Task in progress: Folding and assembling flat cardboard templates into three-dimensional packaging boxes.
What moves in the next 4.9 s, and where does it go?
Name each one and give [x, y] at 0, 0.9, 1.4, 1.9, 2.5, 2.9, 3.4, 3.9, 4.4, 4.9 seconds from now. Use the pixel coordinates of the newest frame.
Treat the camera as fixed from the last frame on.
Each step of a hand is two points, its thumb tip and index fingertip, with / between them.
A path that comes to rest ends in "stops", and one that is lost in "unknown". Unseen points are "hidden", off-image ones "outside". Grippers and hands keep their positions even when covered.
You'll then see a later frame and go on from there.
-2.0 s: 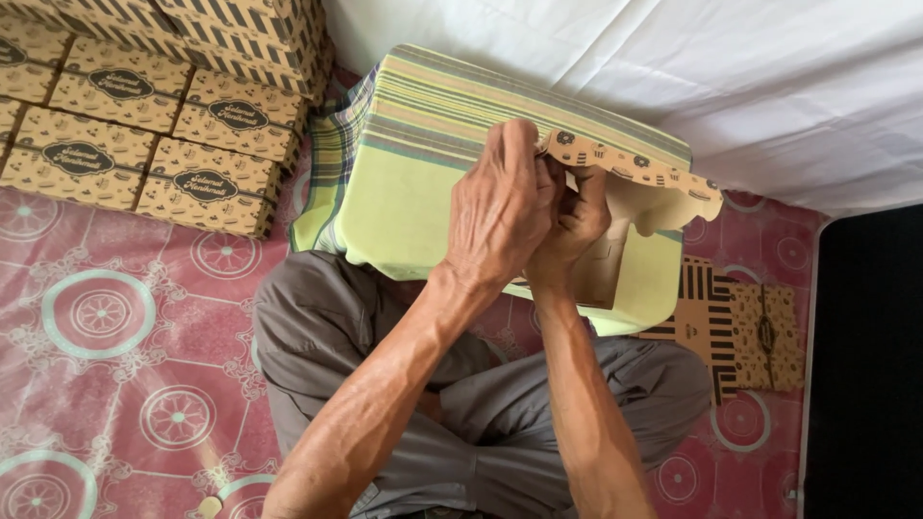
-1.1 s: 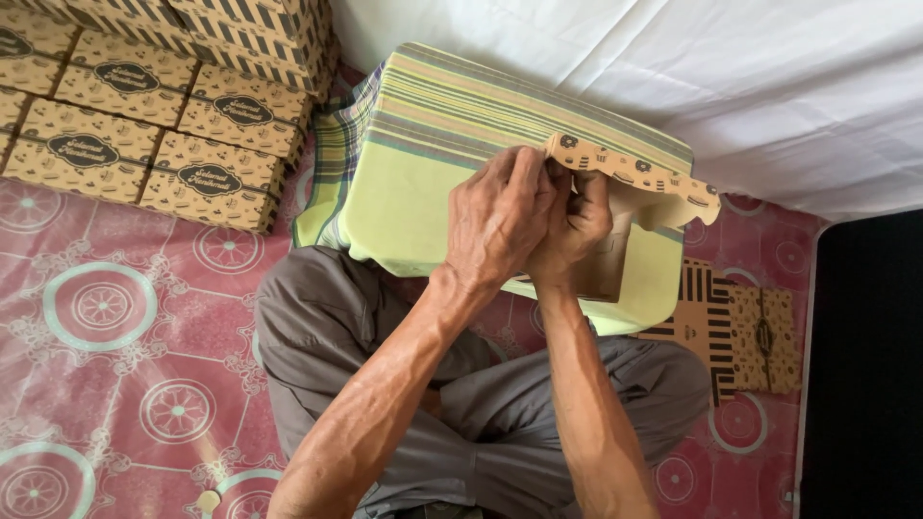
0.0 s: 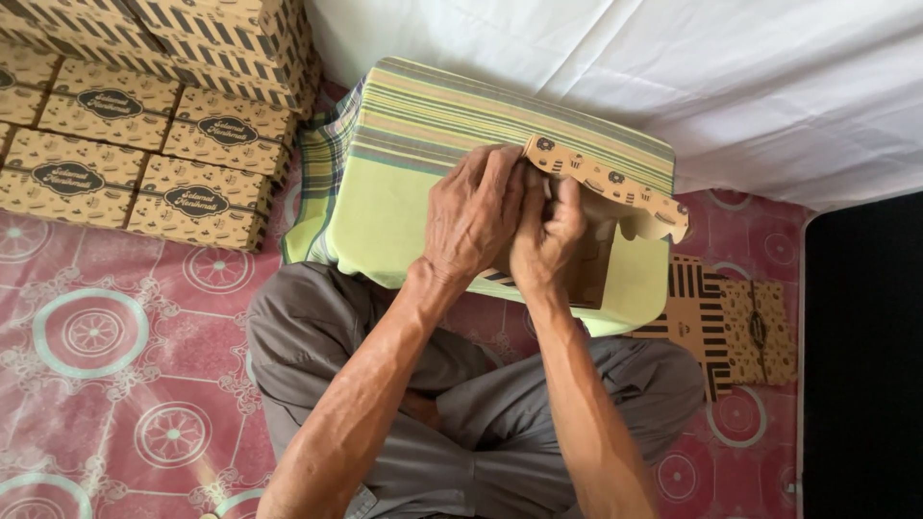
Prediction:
printed brown cardboard box: [581, 231] [567, 232] [553, 222] [525, 204] [520, 196] [524, 191] [517, 178] [519, 181] [513, 180] [511, 178]
left hand: [521, 169]/[522, 155] [515, 150]/[509, 167] [504, 140]/[509, 140] [477, 105]/[476, 109] [468, 102]/[467, 86] [469, 94]/[446, 65] [595, 192]/[607, 180] [604, 198]/[609, 191] stops
right hand: [531, 173]/[521, 172] [645, 221]/[655, 185] [642, 217]/[650, 182] [591, 211]/[631, 172] [603, 212]/[619, 191] [603, 208]/[621, 191] [612, 205]/[617, 192] [632, 194]/[630, 185] [633, 193]/[626, 185] [637, 193]/[622, 185]

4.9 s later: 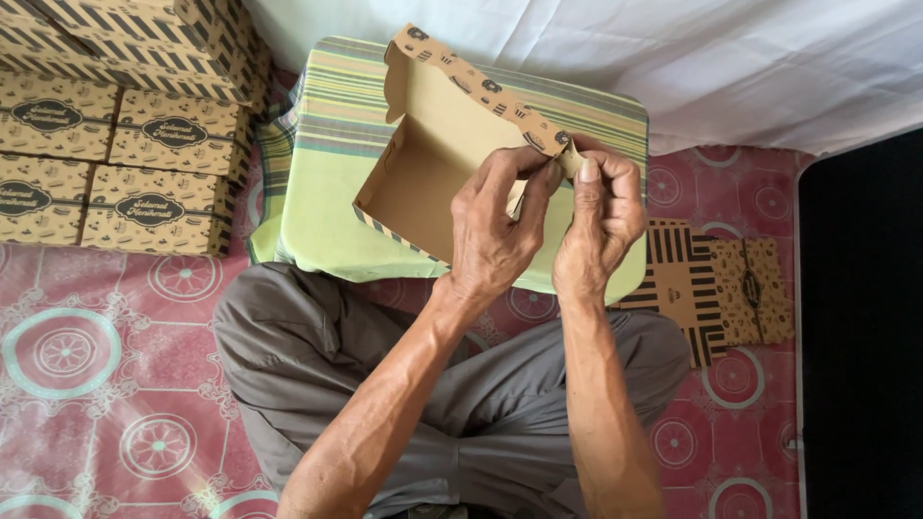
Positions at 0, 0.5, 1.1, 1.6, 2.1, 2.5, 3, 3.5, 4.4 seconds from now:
left hand: [550, 165]/[553, 157] [551, 173]/[552, 170] [546, 170]/[545, 174] [548, 181]/[541, 189] [542, 183]/[544, 181] [541, 182]/[546, 183] [536, 193]/[536, 190] [527, 197]/[529, 193] [526, 200]/[527, 197]
right hand: [588, 159]/[574, 152] [564, 167]/[571, 152] [559, 164]/[566, 158] [555, 171]/[565, 162] [570, 177]/[572, 169] [571, 178]/[560, 179] [559, 185]/[552, 180] stops

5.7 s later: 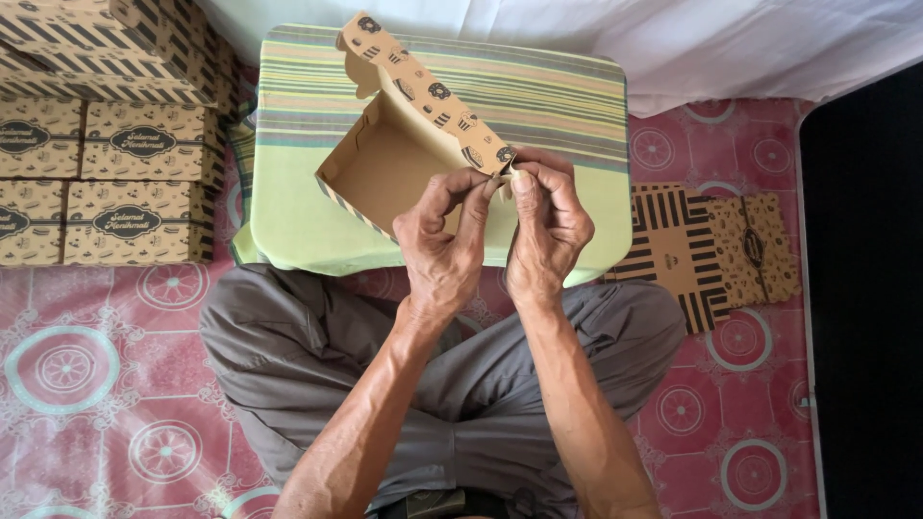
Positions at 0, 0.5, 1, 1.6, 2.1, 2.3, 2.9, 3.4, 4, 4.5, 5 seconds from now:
left hand: [489, 186]/[490, 182] [492, 184]/[495, 182] [491, 190]/[492, 184] [475, 192]/[476, 187] [474, 190]/[490, 176] [481, 183]/[496, 172] [508, 158]/[505, 158] [508, 153]/[503, 157] [502, 149]/[500, 152] stops
right hand: [517, 170]/[513, 164] [523, 175]/[517, 171] [526, 175]/[514, 175] [502, 180]/[498, 175] [504, 179]/[508, 172] [516, 178]/[517, 171] [531, 173]/[531, 157] [528, 181]/[529, 159] [519, 189]/[525, 155] [515, 189]/[524, 155] [523, 184]/[524, 150]

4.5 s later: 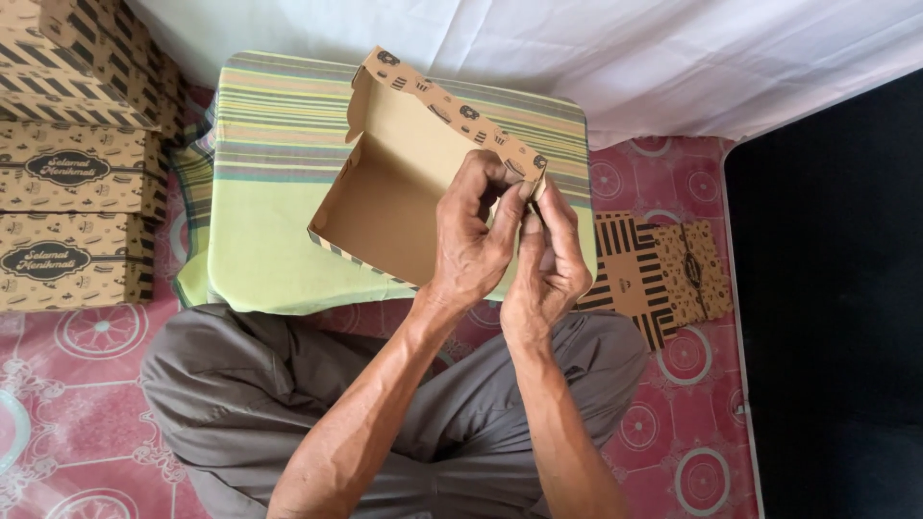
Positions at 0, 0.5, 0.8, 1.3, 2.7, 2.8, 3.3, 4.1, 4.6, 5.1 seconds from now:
printed brown cardboard box: [421, 176] [428, 169] [430, 175] [424, 192] [451, 181] [463, 177] [471, 183] [476, 183] [460, 173] [459, 170]
left hand: [528, 183]/[522, 187] [522, 177]/[522, 183] [531, 169]/[526, 175] [519, 168]/[514, 176] [502, 184]/[501, 185] [444, 212]/[453, 206] [405, 151]/[392, 87] [384, 116]/[374, 102] [372, 102]/[356, 68] [369, 93]/[355, 56]
right hand: [529, 221]/[539, 188] [540, 217]/[542, 184] [546, 209]/[551, 178] [543, 185]/[541, 164] [550, 130]/[549, 115] [568, 119]/[563, 101] [565, 112]/[565, 114] [569, 102]/[556, 131] [555, 99]/[551, 124] [555, 114]/[559, 140]

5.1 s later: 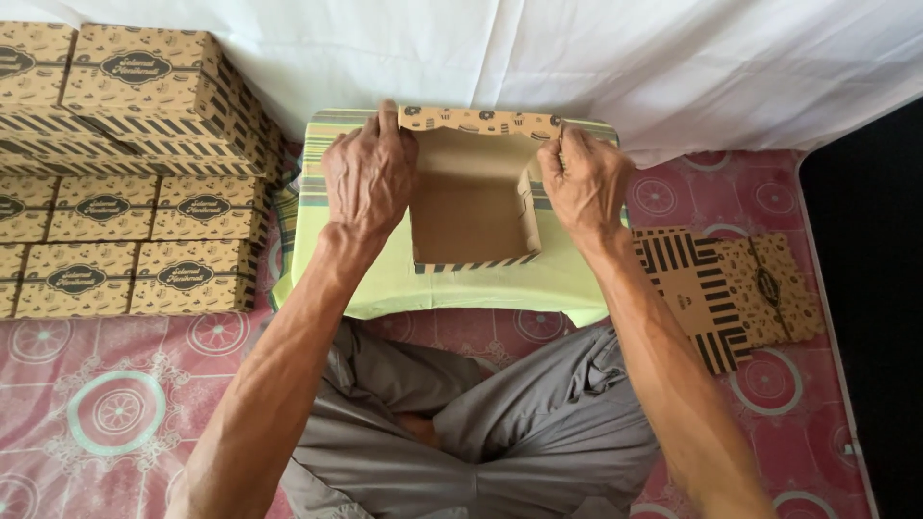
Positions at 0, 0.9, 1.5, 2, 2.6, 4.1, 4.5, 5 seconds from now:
printed brown cardboard box: [475, 187] [476, 216] stops
left hand: [399, 131]/[389, 105] [421, 244]/[442, 215] [416, 258]/[426, 217] [414, 259]/[424, 223] [423, 263]/[428, 224] [535, 177]/[523, 177] [516, 178]/[503, 179] [479, 167]/[454, 182]
right hand: [556, 136]/[562, 157] [547, 239]/[532, 220] [545, 259]/[527, 230] [547, 259]/[533, 232] [503, 268]/[495, 221] stops

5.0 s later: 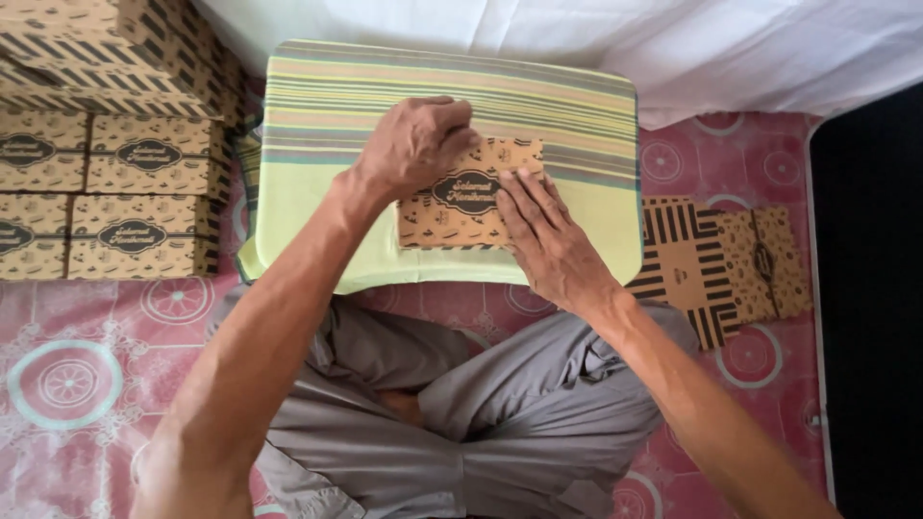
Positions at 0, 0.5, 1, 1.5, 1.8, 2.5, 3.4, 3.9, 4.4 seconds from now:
left hand: [477, 128]/[447, 145] [441, 128]/[422, 144] [420, 123]/[410, 141] [408, 167]/[400, 202] [409, 142]/[402, 181] [411, 160]/[402, 209] [435, 238]/[456, 215] [410, 159]/[408, 127] [465, 121]/[476, 142]
right hand: [505, 241]/[498, 191] [509, 242]/[496, 193] [502, 243]/[490, 194] [539, 188]/[540, 159] [538, 161]/[539, 172] [544, 136]/[540, 155] [516, 232]/[502, 207] [550, 136]/[539, 129] [501, 141]/[500, 130]

